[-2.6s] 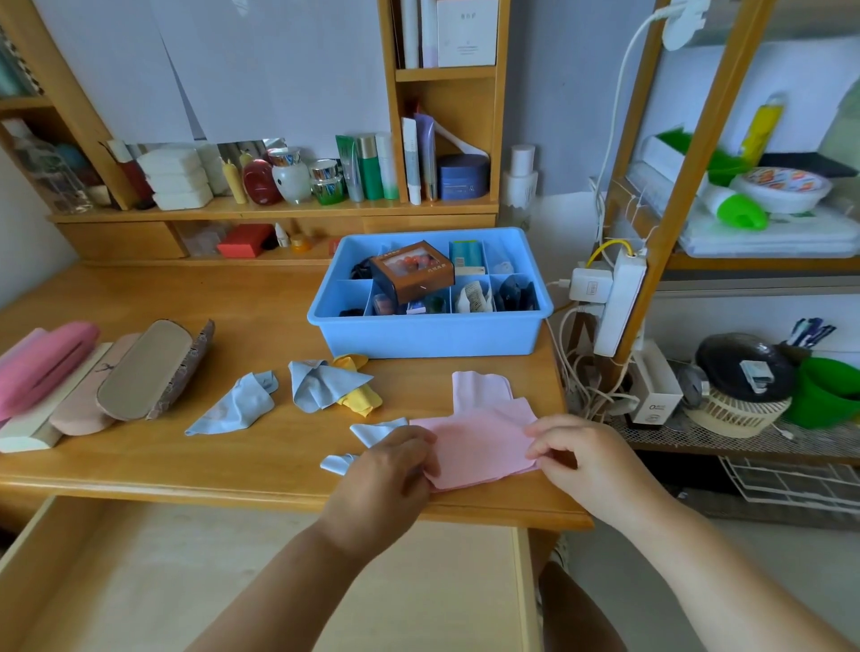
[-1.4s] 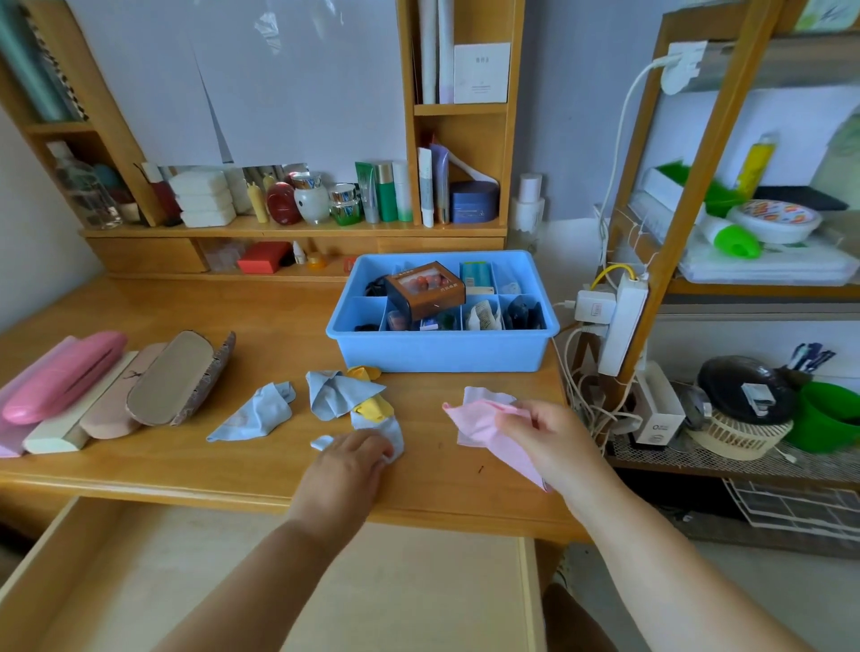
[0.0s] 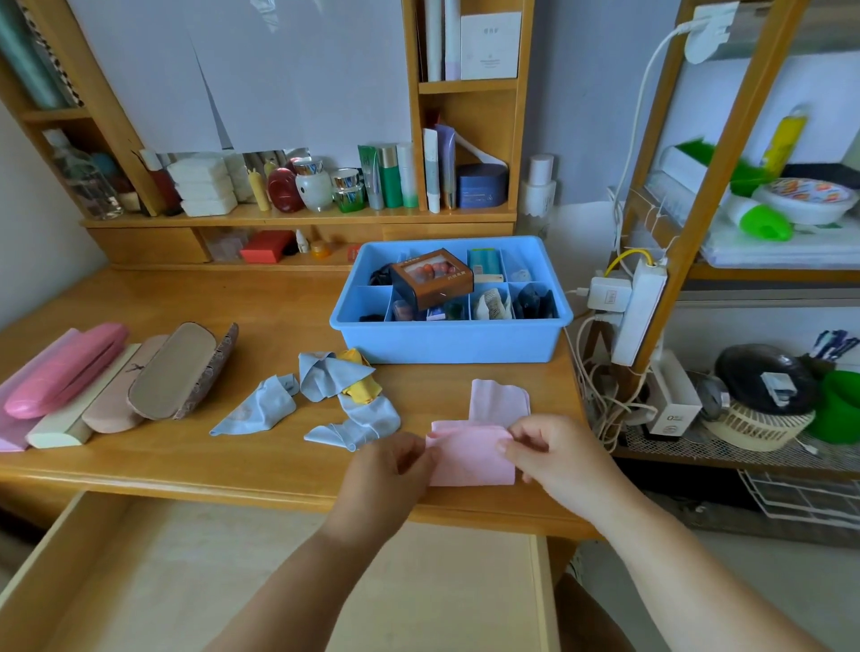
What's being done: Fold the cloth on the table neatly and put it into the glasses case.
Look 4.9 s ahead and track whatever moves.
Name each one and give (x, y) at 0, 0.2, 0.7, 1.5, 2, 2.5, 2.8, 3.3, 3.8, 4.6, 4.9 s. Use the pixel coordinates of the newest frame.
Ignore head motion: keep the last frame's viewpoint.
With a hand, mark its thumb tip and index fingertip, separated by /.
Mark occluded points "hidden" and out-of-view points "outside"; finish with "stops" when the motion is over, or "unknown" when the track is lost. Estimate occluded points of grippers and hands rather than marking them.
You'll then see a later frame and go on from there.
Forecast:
pink cloth: (470, 454) (470, 447) (467, 449) (491, 460) (498, 473) (508, 380) (498, 403) (494, 409) stops
light blue cloth with orange print: (328, 375) (328, 375) (328, 375) (328, 375) (328, 375) (328, 375) (328, 375) (328, 375) (327, 372) (264, 394) (273, 397)
left hand: (434, 449)/(421, 480) (436, 430)/(432, 454) (432, 426)/(420, 422) (507, 478)/(500, 464) (468, 478)/(458, 445) (475, 390)/(488, 343) (471, 410)/(483, 367) (420, 422)/(426, 406) (331, 400)/(332, 373) (265, 345)/(289, 321) (266, 386)/(272, 357)
right hand: (496, 439)/(512, 465) (496, 427)/(518, 449) (491, 420)/(505, 419) (499, 416)/(463, 439) (511, 469)/(488, 453) (522, 392)/(505, 353) (523, 413)/(503, 377) (498, 432)/(489, 428) (433, 478)/(434, 455) stops

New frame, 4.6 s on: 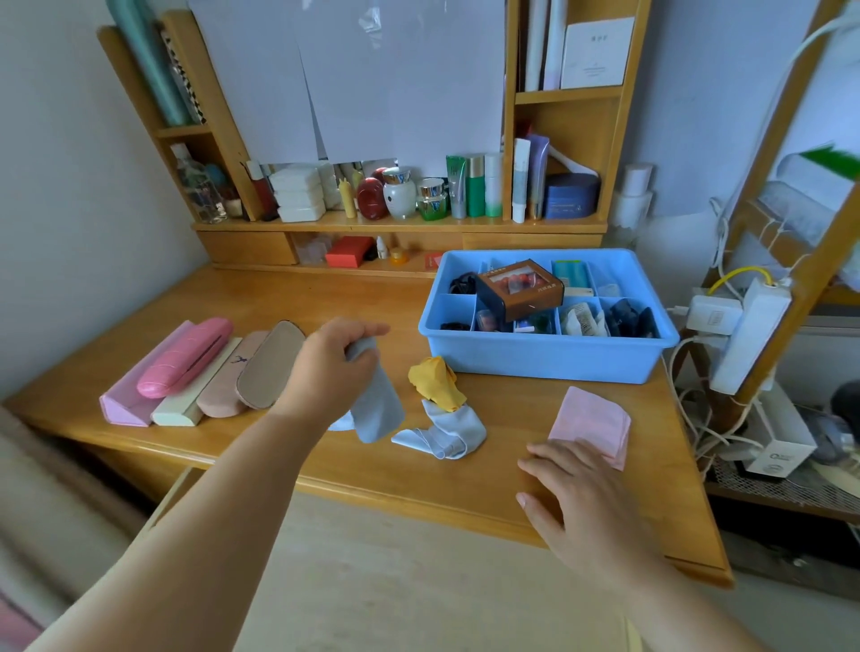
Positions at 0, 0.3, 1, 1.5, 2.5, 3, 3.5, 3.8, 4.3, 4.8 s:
light blue cloth with dark lettering: (445, 432) (445, 432) (498, 479) (528, 506) (517, 495) (521, 494) (514, 440) (491, 366) (492, 471) (490, 453)
left hand: (367, 348)/(390, 327) (361, 387)/(367, 359) (495, 426)/(503, 436) (473, 456)/(486, 477) (441, 444)/(452, 463) (439, 417)/(452, 438) (422, 380)/(428, 399) (406, 342)/(417, 351) (426, 483)/(429, 499) (438, 419)/(442, 430)
right hand: (522, 499)/(523, 473) (521, 498)/(522, 472) (491, 437)/(501, 415) (534, 496)/(517, 488) (566, 491)/(531, 432) (564, 389)/(544, 420) (571, 362)/(572, 395) (549, 342)/(544, 321) (543, 479)/(558, 500) (538, 417)/(542, 435)

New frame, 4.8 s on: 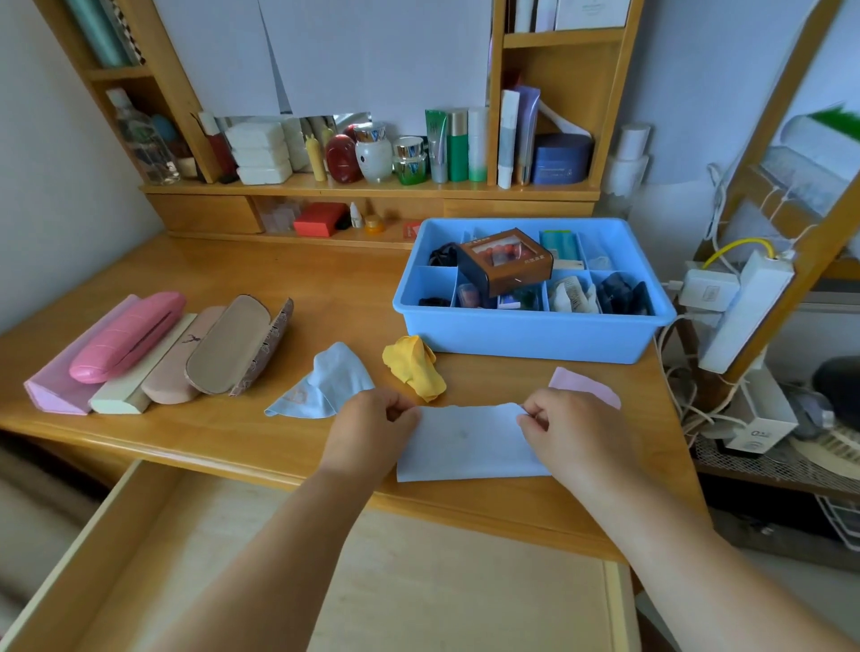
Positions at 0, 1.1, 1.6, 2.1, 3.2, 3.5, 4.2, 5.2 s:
light blue cloth with dark lettering: (470, 442) (467, 437) (467, 433) (472, 470) (512, 542) (543, 522) (591, 397) (586, 417)
yellow cloth: (414, 366) (414, 366) (414, 366) (414, 366) (414, 366) (414, 366) (414, 366) (459, 444)
left hand: (415, 405)/(418, 416) (466, 488)/(473, 474) (460, 460)/(452, 444) (400, 420)/(402, 435) (490, 485)/(501, 421) (497, 475)/(494, 480) (526, 407)/(547, 421) (468, 432)/(475, 430)
right hand: (523, 401)/(527, 421) (497, 491)/(505, 487) (503, 491)/(510, 488) (525, 427)/(523, 438) (503, 469)/(491, 483) (557, 463)/(551, 473) (605, 440)/(584, 425) (453, 445)/(452, 397)

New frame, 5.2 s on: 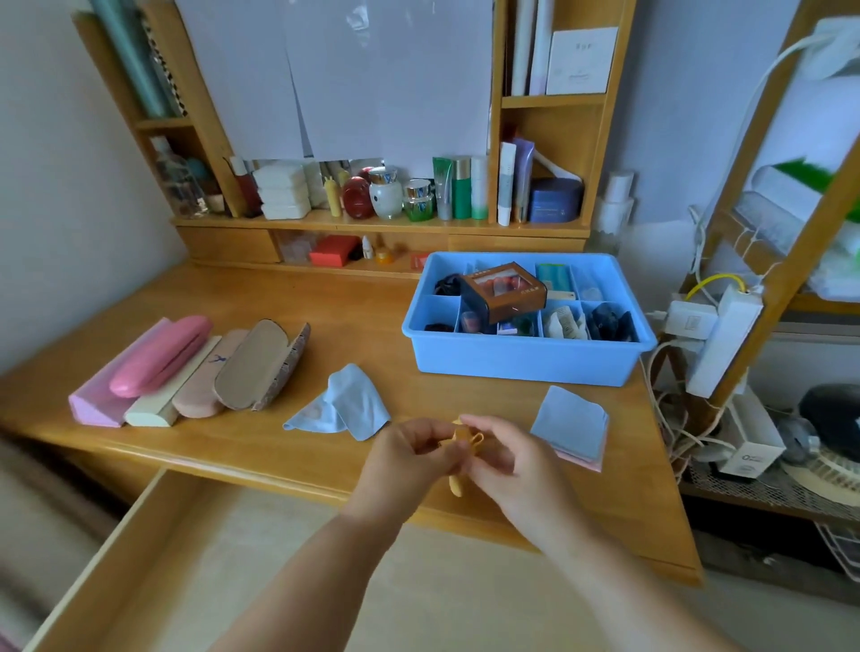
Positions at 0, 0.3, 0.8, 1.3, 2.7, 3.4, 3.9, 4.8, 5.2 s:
yellow cloth: (461, 454) (474, 465) (438, 490) (448, 455) (458, 449) (456, 443) (452, 447) (426, 490) (449, 496)
left hand: (468, 443)/(475, 441) (464, 457)/(469, 465) (427, 461)/(421, 460) (356, 378)/(372, 397) (405, 410)/(404, 420) (432, 501)/(442, 476) (408, 452)/(415, 457) (411, 432)/(405, 440) (405, 445)/(391, 463)
right hand: (455, 454)/(455, 411) (475, 447)/(472, 449) (473, 445)/(471, 448) (507, 379)/(501, 385) (513, 414)/(507, 424) (489, 506)/(477, 482) (490, 451)/(491, 463) (486, 470)/(484, 492) (492, 442)/(488, 470)

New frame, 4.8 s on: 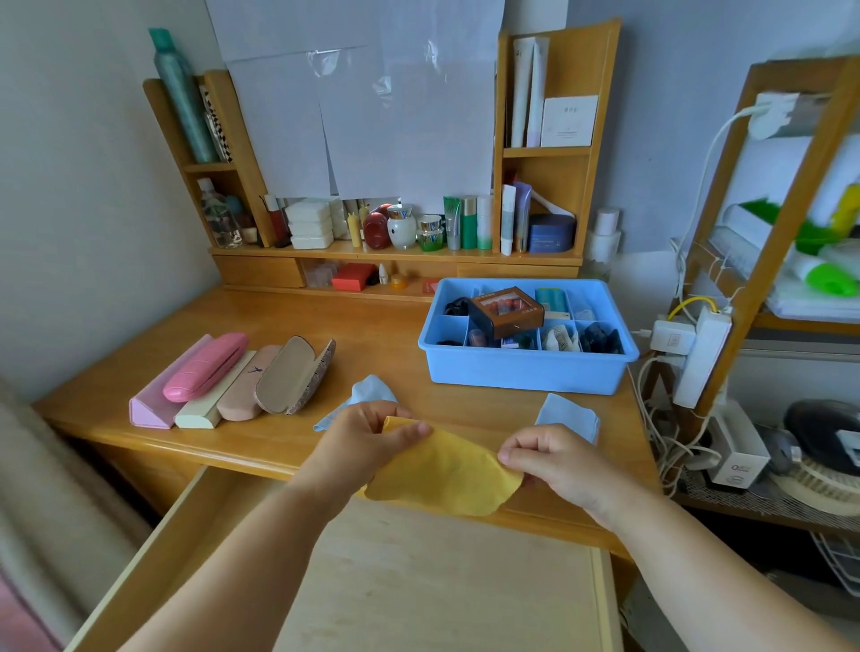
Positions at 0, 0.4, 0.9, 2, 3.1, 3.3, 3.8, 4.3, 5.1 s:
yellow cloth: (443, 469) (462, 476) (472, 491) (506, 471) (567, 423) stops
light blue cloth with orange print: (372, 390) (372, 390) (372, 390) (372, 390) (372, 390) (377, 399) (425, 406) (460, 417) (478, 456)
light blue cloth with faint print: (331, 418) (331, 418) (331, 418) (331, 418) (331, 418) (331, 418) (416, 440) (413, 414) (413, 414)
left hand: (432, 419)/(427, 426) (426, 433)/(415, 448) (476, 455)/(473, 461) (483, 454)/(480, 457) (441, 432)/(454, 421) (390, 432)/(384, 420) (421, 374)/(427, 380) (423, 377)/(430, 382) (440, 450)/(446, 457)
right hand: (493, 454)/(491, 470) (497, 432)/(494, 455) (476, 439)/(476, 474) (525, 456)/(516, 455) (497, 475)/(491, 466) (477, 480)/(467, 472) (430, 398)/(438, 367) (495, 386)/(492, 391) (521, 463)/(533, 489)

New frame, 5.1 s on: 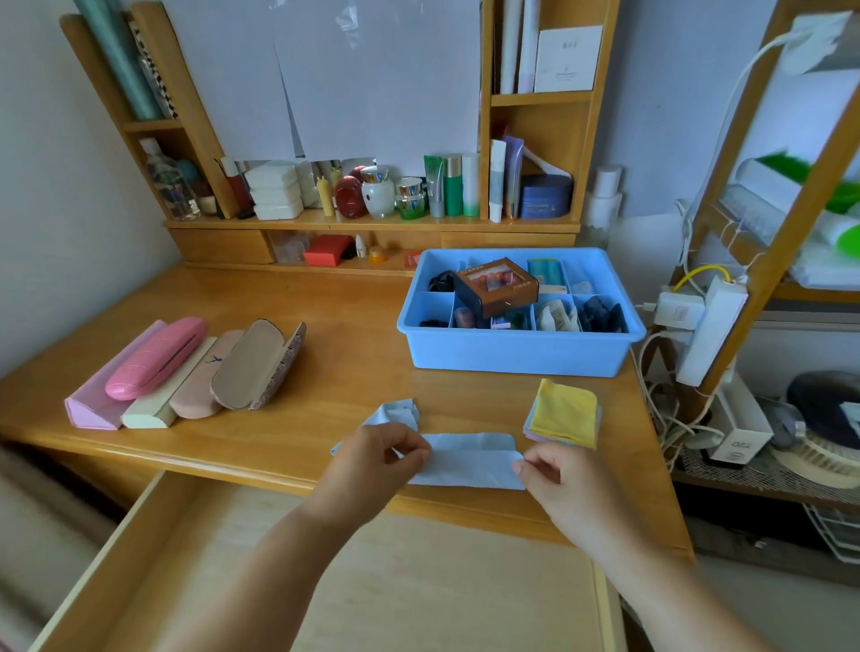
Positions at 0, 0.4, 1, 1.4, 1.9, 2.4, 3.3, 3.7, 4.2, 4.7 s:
light blue cloth with orange print: (465, 460) (466, 454) (457, 463) (449, 491) (493, 531) (490, 550) (492, 503) (484, 499) (474, 495) (496, 470)
left hand: (422, 451)/(429, 459) (426, 424)/(428, 430) (413, 444)/(418, 449) (406, 432)/(408, 444) (481, 488)/(475, 465) (479, 507)/(473, 510) (488, 527)/(499, 526) (464, 459)/(475, 447) (470, 449)/(468, 468) (474, 465)/(489, 461)
right hand: (515, 461)/(529, 491) (506, 423)/(511, 437) (457, 532)/(458, 501) (476, 495)/(485, 501) (476, 490)/(482, 496) (485, 510)/(485, 518) (499, 477)/(487, 481) (496, 467)/(486, 471) (485, 488)/(484, 496) (506, 464)/(499, 470)

